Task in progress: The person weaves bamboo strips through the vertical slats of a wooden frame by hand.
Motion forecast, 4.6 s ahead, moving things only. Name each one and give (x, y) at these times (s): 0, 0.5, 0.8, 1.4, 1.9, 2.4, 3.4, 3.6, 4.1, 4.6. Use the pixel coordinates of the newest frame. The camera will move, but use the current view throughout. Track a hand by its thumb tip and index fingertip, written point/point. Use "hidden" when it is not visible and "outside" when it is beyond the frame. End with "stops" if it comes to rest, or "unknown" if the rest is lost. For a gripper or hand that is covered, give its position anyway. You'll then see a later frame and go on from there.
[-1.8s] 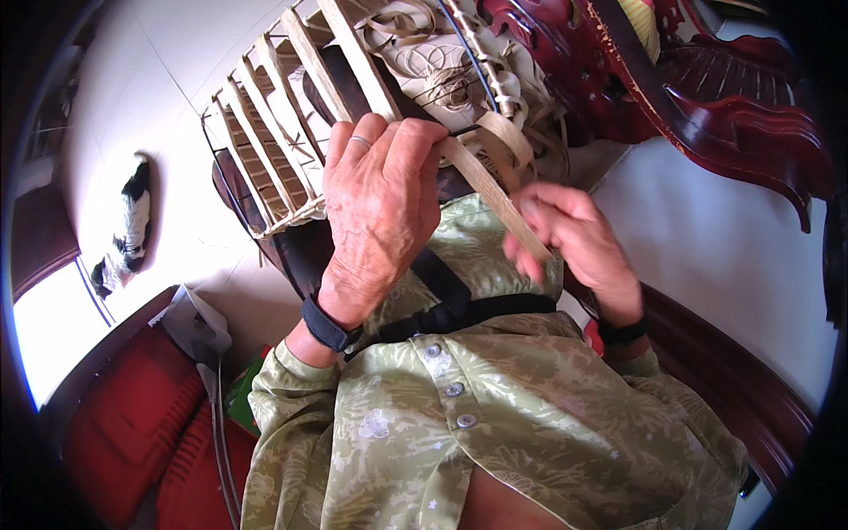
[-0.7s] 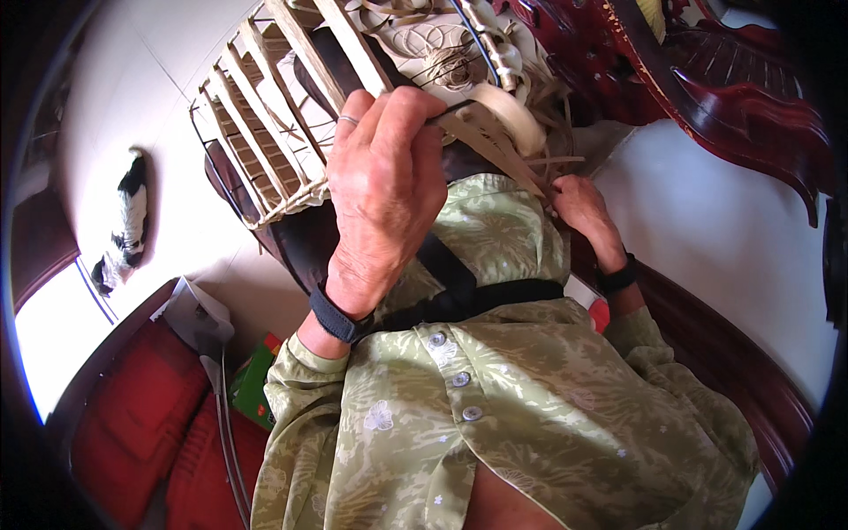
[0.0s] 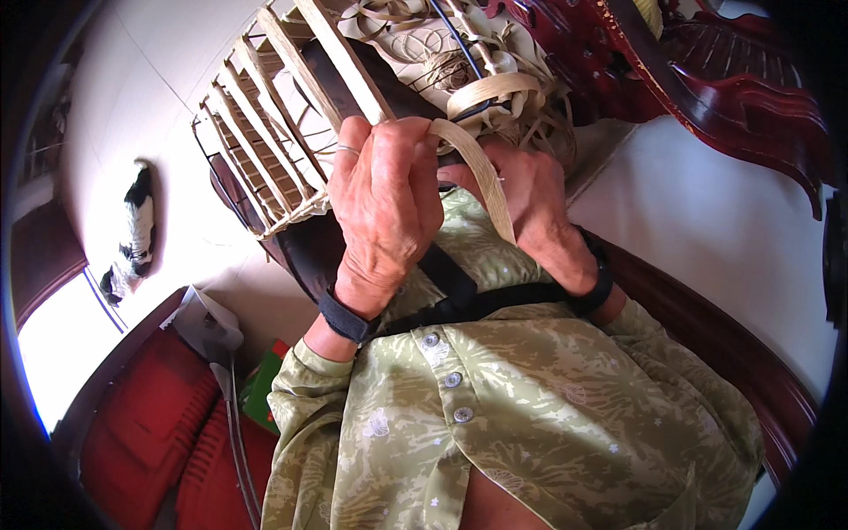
slatted wire basket frame: (351, 93) (351, 83) (346, 87) (347, 88) (344, 91) (347, 85) (346, 86) (350, 90) (345, 76) (334, 75)
long flat bamboo strip: (484, 172) (542, 160) (532, 136) (531, 104) (488, 153) (489, 142) (533, 36) (520, 75) (437, 99) (647, 52)
left hand: (424, 137)/(427, 127) (419, 134)/(422, 123) (422, 132)/(419, 124) (419, 136)/(417, 126) (421, 129)/(418, 121) (404, 126)/(401, 117) (418, 113)/(412, 104) (412, 117)/(407, 110) (403, 109)/(398, 101) (407, 96)/(399, 102)
right hand: (454, 166)/(470, 159) (542, 192)/(546, 188) (474, 166)/(478, 150) (496, 142)/(494, 118) (470, 153)/(457, 142) (542, 174)/(546, 171) outside (605, 24)/(631, 27) (433, 167)/(437, 159) unknown

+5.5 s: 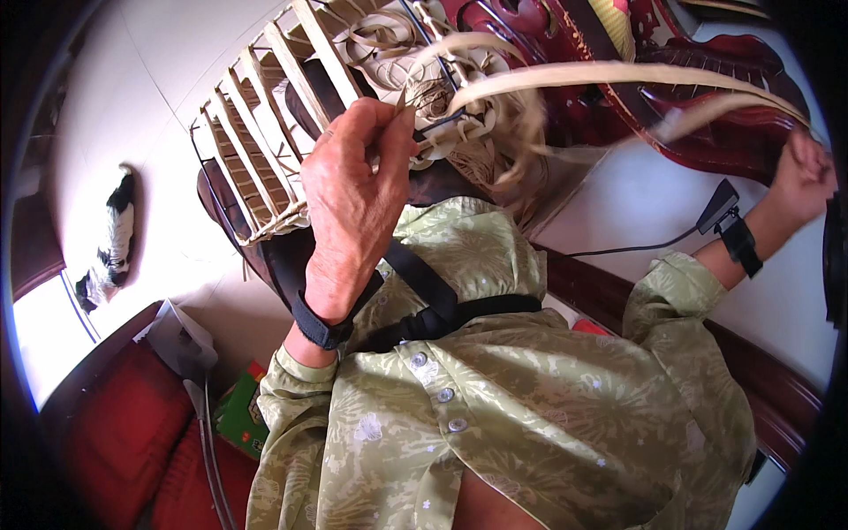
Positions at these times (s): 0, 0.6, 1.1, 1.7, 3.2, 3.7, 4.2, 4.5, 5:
long flat bamboo strip: (610, 73) (448, 85) (550, 131) (415, 117) (631, 199) (499, 301) (440, 243) (483, 227) (468, 231)

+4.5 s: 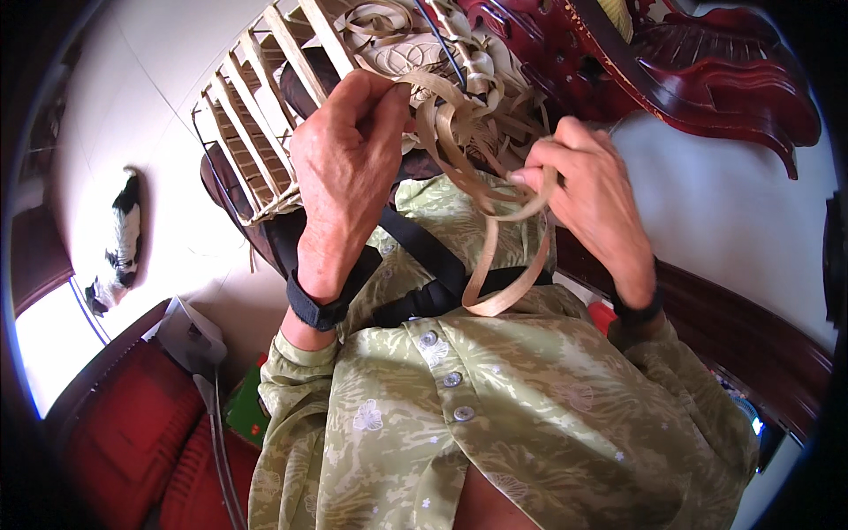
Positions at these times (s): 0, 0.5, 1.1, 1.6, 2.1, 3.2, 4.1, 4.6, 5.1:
long flat bamboo strip: (484, 192) (467, 192) (531, 73) (465, 84) (560, 58) (601, 132) (446, 88) (461, 144) (465, 97)
right hand: (533, 169)/(536, 165) (489, 109)/(494, 130) (764, 138)/(745, 128) (466, 94)/(465, 46) (769, 57)/(766, 49) unknown

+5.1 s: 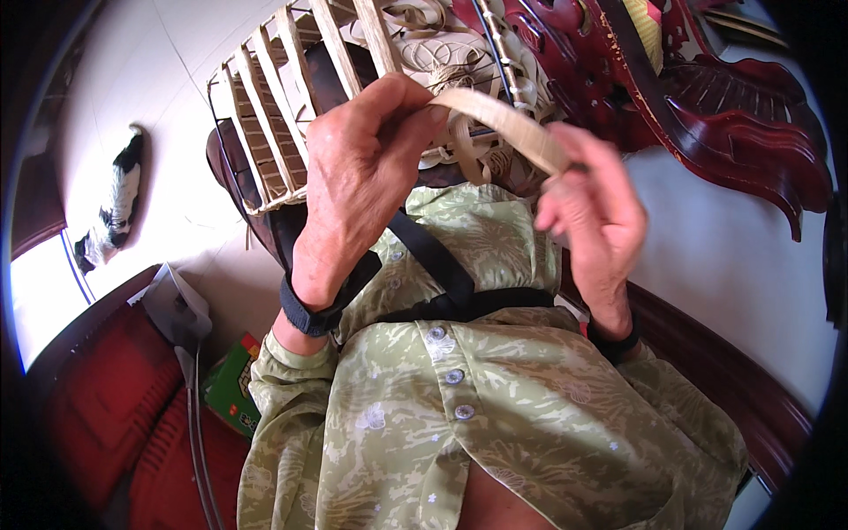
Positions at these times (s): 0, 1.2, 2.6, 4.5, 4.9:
slatted wire basket frame: (371, 69) (363, 80) (371, 80) (371, 84) (369, 88)
long flat bamboo strip: (510, 126) (489, 187) (571, 81) (527, 93) (470, 157)
left hand: (432, 114)/(431, 108) (431, 138)/(429, 127) (438, 152)/(444, 137) stops
right hand: (550, 179)/(553, 143) (476, 116)/(478, 119) unknown

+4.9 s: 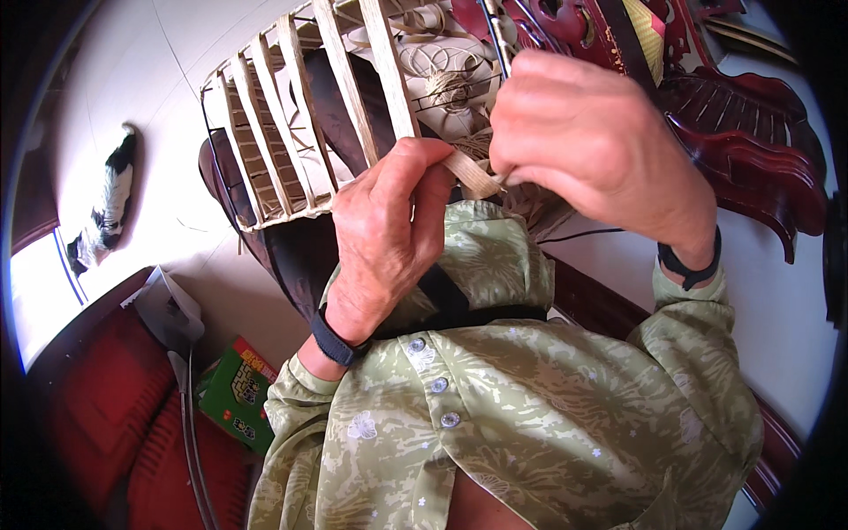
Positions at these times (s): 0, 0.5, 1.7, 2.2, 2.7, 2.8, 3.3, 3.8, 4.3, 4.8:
long flat bamboo strip: (474, 175) (566, 122) (568, 143) (474, 179) (570, 154) (515, 162) (500, 140) (476, 169) (473, 163) (513, 133)
left hand: (441, 166)/(442, 154) (442, 169)/(445, 154) (443, 168)/(444, 155) (438, 169)/(441, 155) (441, 169)/(445, 156) (440, 170)/(442, 157) (438, 164)/(439, 155) (441, 162)/(439, 153) (437, 159)/(440, 152) (460, 163)/(444, 155)
right hand: (527, 173)/(510, 151) (676, 1)/outside (679, 27)/(669, 14) (525, 181)/(521, 158) (671, 28)/(669, 6) (580, 170)/(565, 107) (576, 77)/(571, 58) (683, 10)/outside (496, 216)/(508, 182) (519, 146)/(510, 171)

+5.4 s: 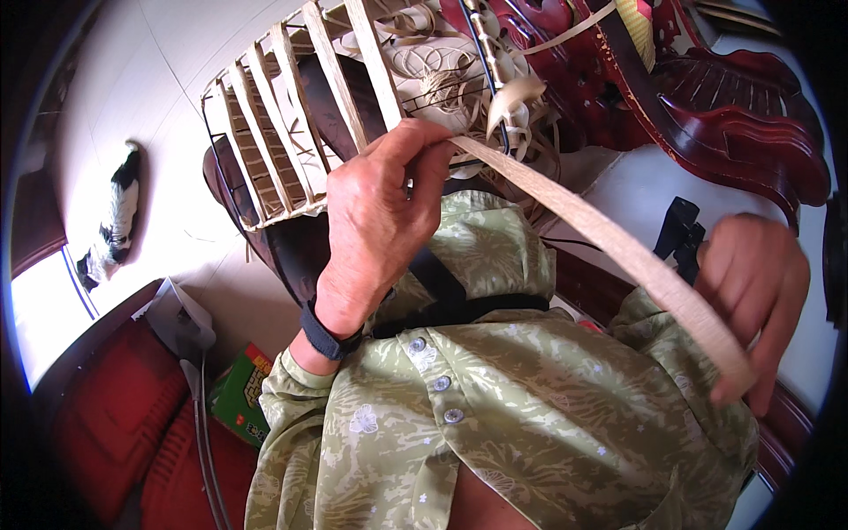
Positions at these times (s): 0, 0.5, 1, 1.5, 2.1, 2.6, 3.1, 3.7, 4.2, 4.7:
slatted wire basket frame: (363, 95) (368, 90) (365, 90) (364, 56) (371, 56) (368, 55) (357, 72) (362, 73) (334, 72) (354, 72)
long flat bamboo strip: (603, 232) (537, 186) (533, 160) (502, 125) (462, 127) (472, 129) (463, 130) (479, 143) (479, 118) (473, 131)
left hand: (447, 145)/(445, 138) (445, 141)/(440, 141) (441, 134)/(437, 132) (412, 82)/(411, 85) (414, 85)/(414, 87) (414, 88)/(416, 88) (428, 115)/(425, 112) (428, 117)/(424, 115) (433, 114)/(426, 110) (423, 120)/(423, 118)
right hand: (745, 400)/(717, 408) (497, 200)/(487, 193) (455, 159)/(423, 169) (529, 211)/(529, 222) (458, 136)/(444, 118) (550, 216)/(555, 217) (463, 137)/(450, 143) (551, 221)/(555, 223) (511, 153)/(507, 136) (538, 165)/(535, 187)

